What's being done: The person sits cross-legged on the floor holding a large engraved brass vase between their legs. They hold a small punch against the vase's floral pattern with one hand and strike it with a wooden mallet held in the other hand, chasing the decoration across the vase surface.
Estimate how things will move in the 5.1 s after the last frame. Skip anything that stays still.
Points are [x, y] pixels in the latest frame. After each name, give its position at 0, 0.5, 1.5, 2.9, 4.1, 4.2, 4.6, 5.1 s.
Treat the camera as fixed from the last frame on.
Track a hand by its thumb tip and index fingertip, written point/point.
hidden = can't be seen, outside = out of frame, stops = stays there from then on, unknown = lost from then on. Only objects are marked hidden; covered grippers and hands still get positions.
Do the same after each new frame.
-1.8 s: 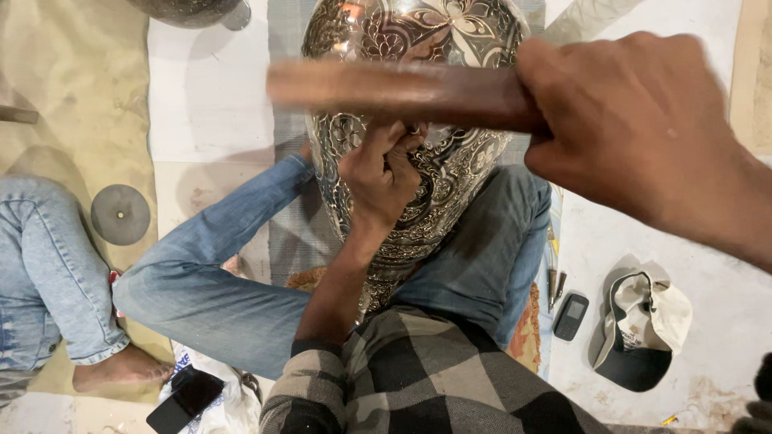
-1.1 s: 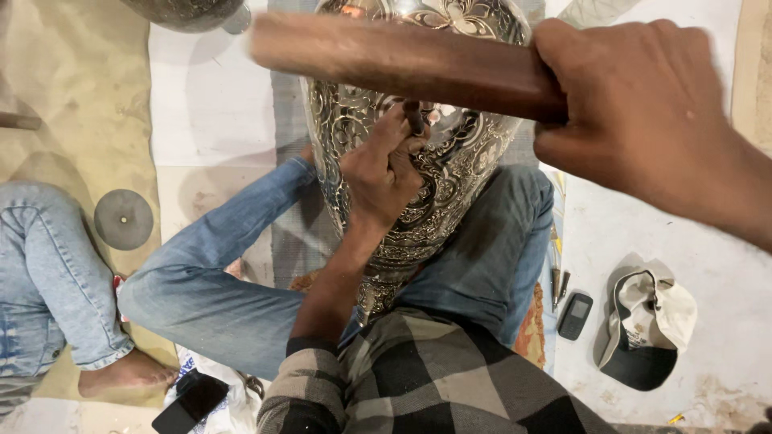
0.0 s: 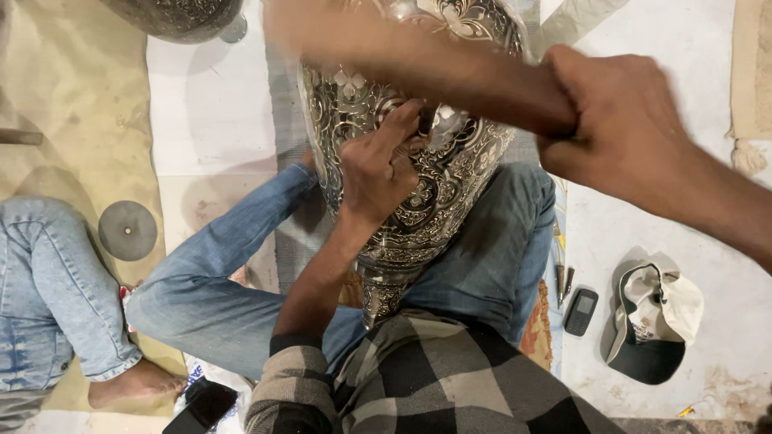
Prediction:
wooden mallet stick: [428, 66] [454, 59] [371, 19] [416, 73] [426, 30] [428, 77] [445, 84] [472, 68]
small metal punch: [422, 121] [386, 118] [396, 120] [405, 123] [408, 116] [411, 123] [416, 124] [429, 121]
left hand: [399, 137]/[414, 103] [395, 127]/[378, 100] [395, 136]/[403, 113] [400, 122]/[404, 104] [385, 124]/[398, 106] [389, 124]/[406, 112] [391, 124]/[411, 108] [383, 136]/[424, 103]
right hand: [545, 137]/[561, 99] [563, 118]/[564, 84] [489, 96]/[481, 8] [548, 133]/[552, 90] [528, 124]/[545, 99] [554, 135]/[563, 104] [551, 147]/[557, 119] [530, 153]/[551, 131]

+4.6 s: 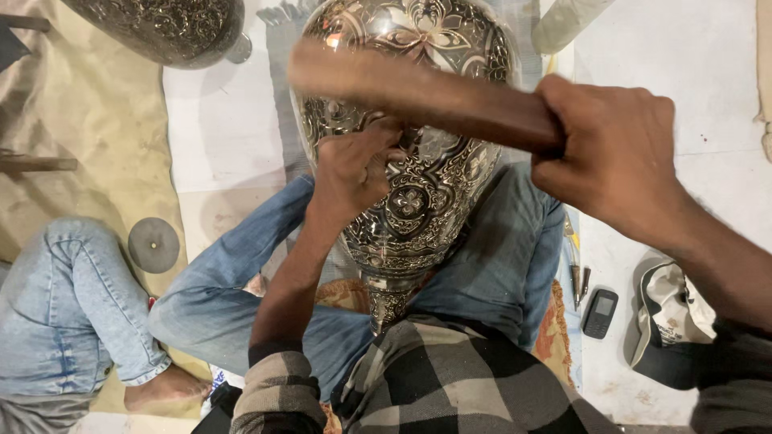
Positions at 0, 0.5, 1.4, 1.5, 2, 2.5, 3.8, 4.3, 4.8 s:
wooden mallet stick: [432, 96] [455, 80] [428, 40] [369, 56] [375, 73] [380, 66] hidden [366, 69] [386, 83]
small metal punch: [407, 137] [420, 134] [376, 118] [374, 120] [389, 123] [392, 123] [376, 124] [381, 124] [384, 127]
left hand: [383, 138]/[400, 123] [376, 150]/[411, 117] [381, 130]/[369, 104] [377, 134]/[367, 106] [382, 131]/[383, 115] [381, 130]/[387, 104] [369, 123]/[372, 104] [369, 122]/[378, 104] [370, 127]/[379, 102]
right hand: [545, 153]/[547, 125] [520, 161]/[540, 138] [509, 102]/[471, 30] [510, 97]/[492, 38] [505, 97]/[493, 57] [521, 105]/[509, 64] unknown

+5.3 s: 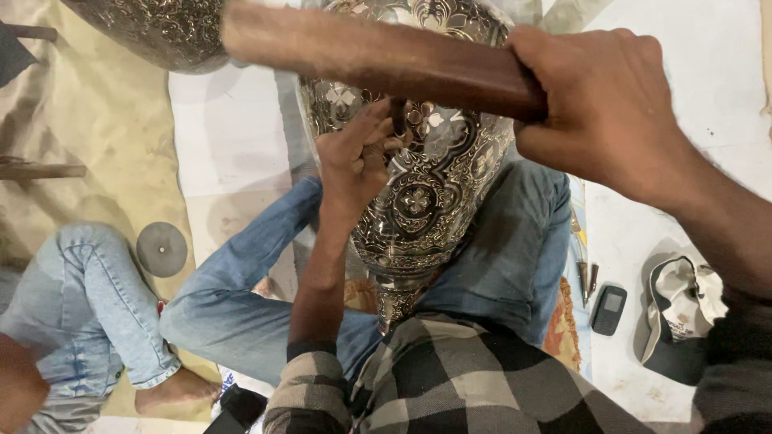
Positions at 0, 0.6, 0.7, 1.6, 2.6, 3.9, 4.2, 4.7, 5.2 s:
wooden mallet stick: [392, 63] [478, 39] [519, 32] [406, 56] [367, 46] [400, 74] [496, 29] [433, 24] [456, 37]
small metal punch: [398, 119] [390, 106] [390, 104] [393, 112] [382, 109] [392, 120] [374, 104] [368, 101] [362, 91]
left hand: [379, 128]/[395, 102] [373, 116]/[384, 84] [374, 115]/[383, 85] [378, 117]/[383, 94] [367, 119]/[377, 96] [371, 119]/[385, 95] [369, 107]/[371, 82] [374, 117]/[368, 93] [370, 120]/[363, 83]
right hand: [521, 120]/[525, 82] [495, 106]/[501, 69] [493, 102]/[491, 55] [537, 103]/[533, 65] [502, 94]/[501, 46] [523, 120]/[527, 80] [515, 78]/[524, 35] [476, 69]/[481, 55] [468, 96]/[468, 49]

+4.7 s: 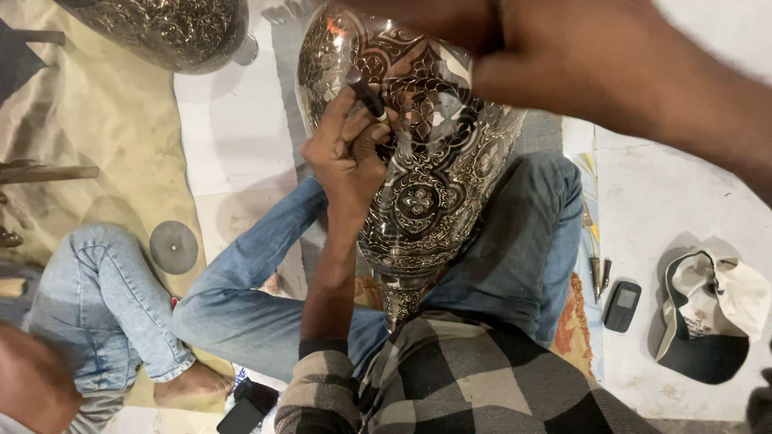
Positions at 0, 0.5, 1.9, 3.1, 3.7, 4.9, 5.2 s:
wooden mallet stick: [434, 17] [459, 30] [585, 164] [446, 37] [472, 45] [458, 49] [490, 24]
small metal punch: [369, 99] [364, 88] [384, 82] [394, 82] [396, 88] [405, 93] [395, 81]
left hand: [376, 115]/[369, 90] [372, 117]/[364, 80] [382, 102]/[381, 64] [370, 97]/[396, 65] [368, 107]/[396, 63] [380, 91]/[407, 65] [383, 87]/[396, 67]
right hand: [481, 64]/[486, 49] [472, 92]/[472, 42] [534, 247]/[558, 223] [520, 108]/[535, 56] [510, 116]/[531, 68] [535, 121]/[558, 81] [545, 114]/[557, 68]

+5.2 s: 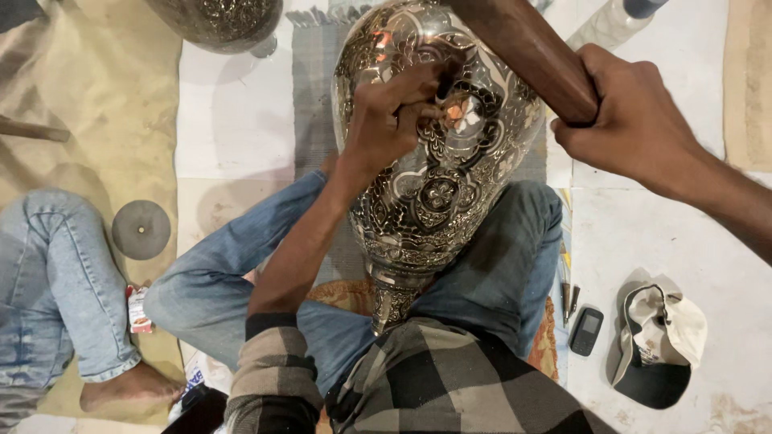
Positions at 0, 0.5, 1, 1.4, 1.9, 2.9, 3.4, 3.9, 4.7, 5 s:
wooden mallet stick: [528, 51] [522, 25] [533, 30] [512, 56] [537, 250] [528, 188] [525, 153] [544, 150] [526, 148] [620, 171]
small metal punch: [446, 81] [436, 70] [440, 77] [423, 76] [449, 140] [455, 165] stops
left hand: [432, 85]/[452, 67] [415, 89]/[437, 49] [412, 101]/[439, 60] [409, 97]/[425, 70] [401, 141]/[447, 125] [405, 158]/[451, 149] [413, 152]/[458, 144] [416, 157]/[454, 151] [410, 156]/[458, 146] [413, 153]/[461, 146]
right hand: [565, 132]/[579, 96] [587, 101]/[577, 60] [561, 98]/[561, 51] [554, 140]/[565, 104] [480, 277]/[494, 274] [509, 214]/[527, 212] [490, 240]/[505, 222] [523, 215]/[533, 210] stops

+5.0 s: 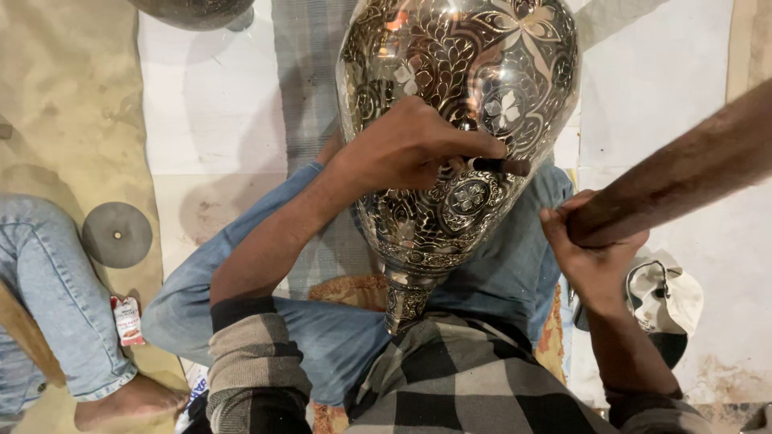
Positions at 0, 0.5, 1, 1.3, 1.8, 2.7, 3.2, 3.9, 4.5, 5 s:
wooden mallet stick: [675, 169] [537, 145] [564, 191] [641, 266] [607, 231] [641, 240] [668, 273] [655, 268] [646, 265] [589, 196]
small metal punch: [497, 165] [491, 167] [507, 182] [505, 194] [510, 182] [509, 186] [509, 188] [509, 193] [507, 195] [450, 112]
left hand: [442, 150]/[504, 145] [444, 146]/[501, 152] [465, 155]/[515, 172] [466, 159]/[511, 185] [469, 158]/[527, 176] [472, 161]/[520, 171] [474, 159]/[524, 177] [472, 157]/[519, 177] [471, 163]/[517, 181] [444, 134]/[460, 105]
right hand: [557, 211]/[573, 214] [555, 212]/[571, 215] [503, 257]/[515, 248] [516, 254]/[535, 253] [512, 236]/[521, 239] [533, 223]/[550, 229] [535, 220]/[554, 232] [528, 224]/[545, 226] [529, 231]/[550, 241] [514, 260]/[528, 253]

